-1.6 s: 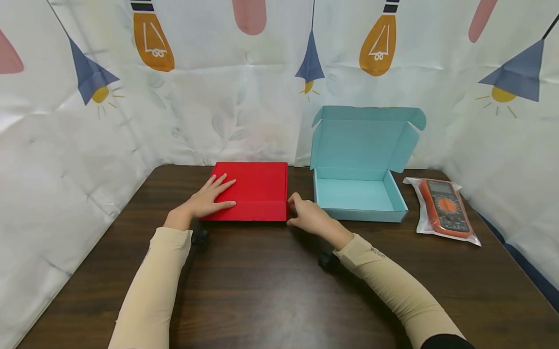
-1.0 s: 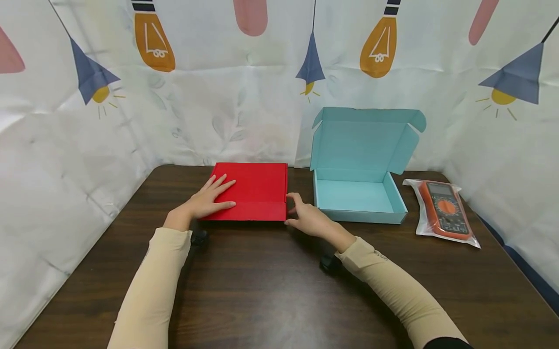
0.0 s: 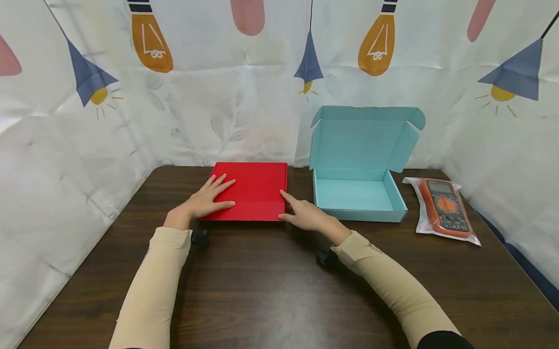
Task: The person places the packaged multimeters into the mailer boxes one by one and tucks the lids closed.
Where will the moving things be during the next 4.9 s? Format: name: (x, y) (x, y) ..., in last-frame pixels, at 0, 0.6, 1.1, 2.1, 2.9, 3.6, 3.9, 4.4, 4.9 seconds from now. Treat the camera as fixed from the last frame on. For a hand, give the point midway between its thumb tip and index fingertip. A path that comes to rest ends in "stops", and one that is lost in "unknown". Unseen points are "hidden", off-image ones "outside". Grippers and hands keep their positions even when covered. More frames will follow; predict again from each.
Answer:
left hand: (223, 193) (223, 193) (218, 197) (194, 208) (194, 209) (192, 206) (192, 206) (196, 208) (198, 204)

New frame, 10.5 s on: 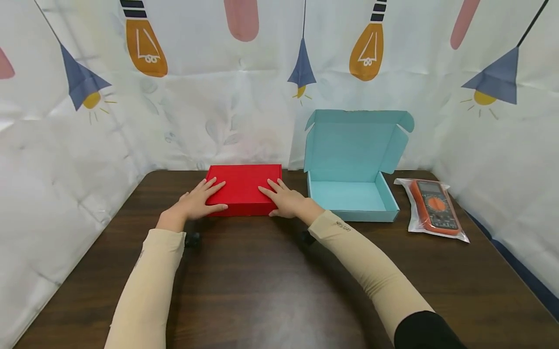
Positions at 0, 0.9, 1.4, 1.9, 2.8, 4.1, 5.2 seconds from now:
left hand: (213, 197) (225, 181) (243, 174) (265, 171) (298, 183) (300, 187) (304, 191)
right hand: (256, 203) (272, 204) (298, 187) (347, 167) (408, 169) (417, 190) (420, 190)

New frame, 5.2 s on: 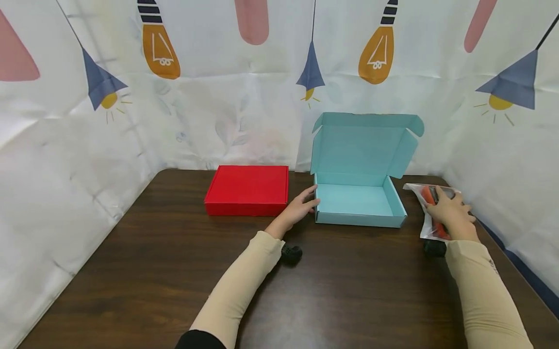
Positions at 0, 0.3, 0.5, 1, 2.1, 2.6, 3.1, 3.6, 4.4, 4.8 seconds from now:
orange multimeter in plastic bag: (444, 213) (448, 212) (451, 211) (452, 211) (449, 211) (429, 208) (405, 200) (392, 192) (379, 186) (372, 182)
right hand: (430, 195) (434, 194) (438, 193) (438, 189) (431, 190) (410, 192) (387, 189) (371, 184) (355, 182) (348, 185)

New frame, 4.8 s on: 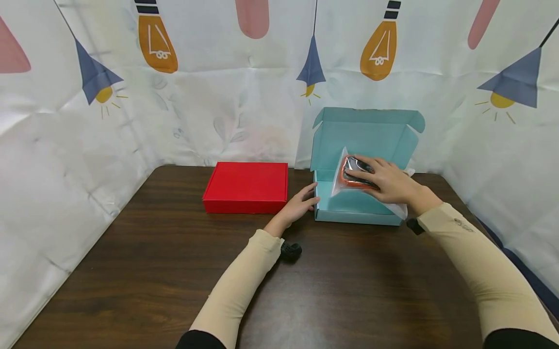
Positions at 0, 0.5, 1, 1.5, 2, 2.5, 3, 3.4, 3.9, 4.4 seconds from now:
orange multimeter in plastic bag: (374, 180) (367, 180) (360, 183) (356, 187) (354, 192) (354, 194) (353, 197) (351, 196) (349, 192) (349, 191)
right hand: (348, 183) (339, 186) (335, 190) (333, 194) (333, 198) (331, 198) (329, 201) (328, 199) (326, 194) (327, 194)

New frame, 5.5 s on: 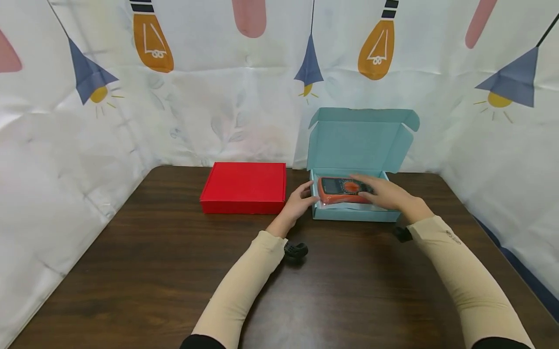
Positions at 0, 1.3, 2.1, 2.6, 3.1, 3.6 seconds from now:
left hand: (308, 189) (303, 151) (307, 156) (309, 159) (306, 161) (306, 165)
right hand: (349, 186) (402, 151) (395, 155) (393, 161) (393, 167) (395, 172)

